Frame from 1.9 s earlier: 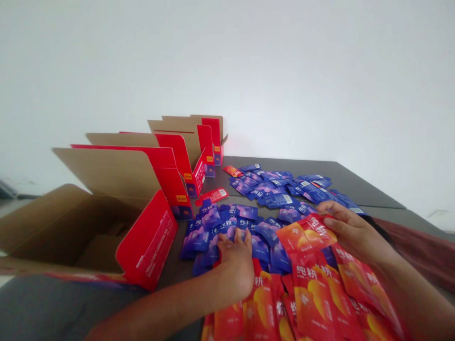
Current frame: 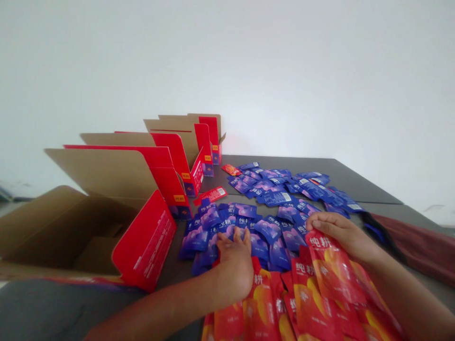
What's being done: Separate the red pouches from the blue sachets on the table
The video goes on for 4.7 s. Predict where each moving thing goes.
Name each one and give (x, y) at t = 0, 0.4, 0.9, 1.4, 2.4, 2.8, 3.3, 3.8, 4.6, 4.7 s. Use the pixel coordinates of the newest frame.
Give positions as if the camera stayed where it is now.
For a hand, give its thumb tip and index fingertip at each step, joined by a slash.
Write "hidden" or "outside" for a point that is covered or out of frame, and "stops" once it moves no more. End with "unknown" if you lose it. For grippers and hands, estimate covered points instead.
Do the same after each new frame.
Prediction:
red mango pouch: (334, 268) (332, 265) (311, 271) (293, 267) (294, 275) (292, 274) stops
right hand: (311, 221)/(311, 232) (312, 219)/(312, 229) (304, 229)/(299, 234) (295, 234)/(290, 235) (290, 236)/(284, 243) (292, 240)/(284, 237) (290, 239)/(284, 239) stops

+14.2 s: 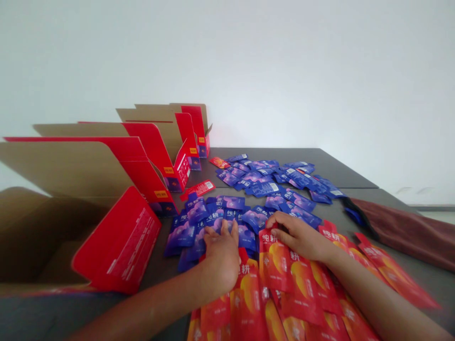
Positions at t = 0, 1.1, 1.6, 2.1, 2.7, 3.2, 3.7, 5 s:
left hand: (224, 249)/(234, 223) (224, 249)/(234, 223) (223, 249)/(235, 224) (224, 248)/(235, 223) (223, 247)/(234, 223) (224, 250)/(234, 223) (226, 252)/(238, 223) (241, 261)/(239, 225)
right hand: (273, 229)/(268, 231) (273, 230)/(268, 231) (275, 231)/(269, 230) (274, 230)/(268, 229) (275, 231)/(268, 230) (276, 228)/(269, 229) (285, 215)/(278, 215) (201, 195)/(201, 188)

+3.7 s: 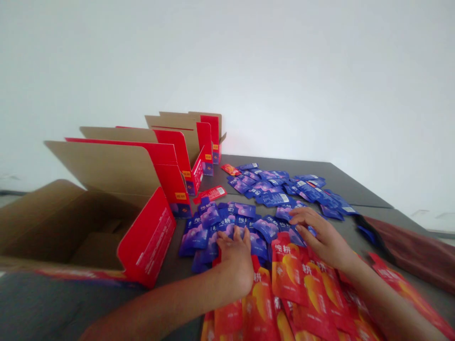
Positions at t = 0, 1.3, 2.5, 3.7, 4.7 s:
red mango pouch: (210, 195) (205, 194) (218, 188) (302, 237) (299, 268)
left hand: (237, 258)/(248, 231) (250, 269)/(249, 232) (245, 260)/(249, 230) (236, 260)/(244, 229) (235, 256)/(241, 230)
right hand: (298, 226)/(290, 225) (212, 200)/(213, 193) (225, 197)/(227, 191) (303, 239)/(299, 235) (298, 252)/(315, 272)

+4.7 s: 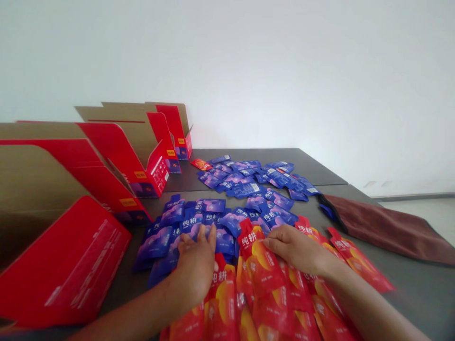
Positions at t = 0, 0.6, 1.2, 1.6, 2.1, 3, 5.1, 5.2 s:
red mango pouch: (261, 260) (261, 260) (259, 259) (258, 261) (258, 262) (257, 261) (296, 202) (298, 203)
right hand: (262, 242)/(279, 259) (264, 244)/(280, 258) (262, 243)/(277, 258) (261, 242)/(274, 260) (262, 243)/(272, 258) (263, 246)/(272, 255) (305, 202)/(299, 204) (306, 202)/(301, 205)

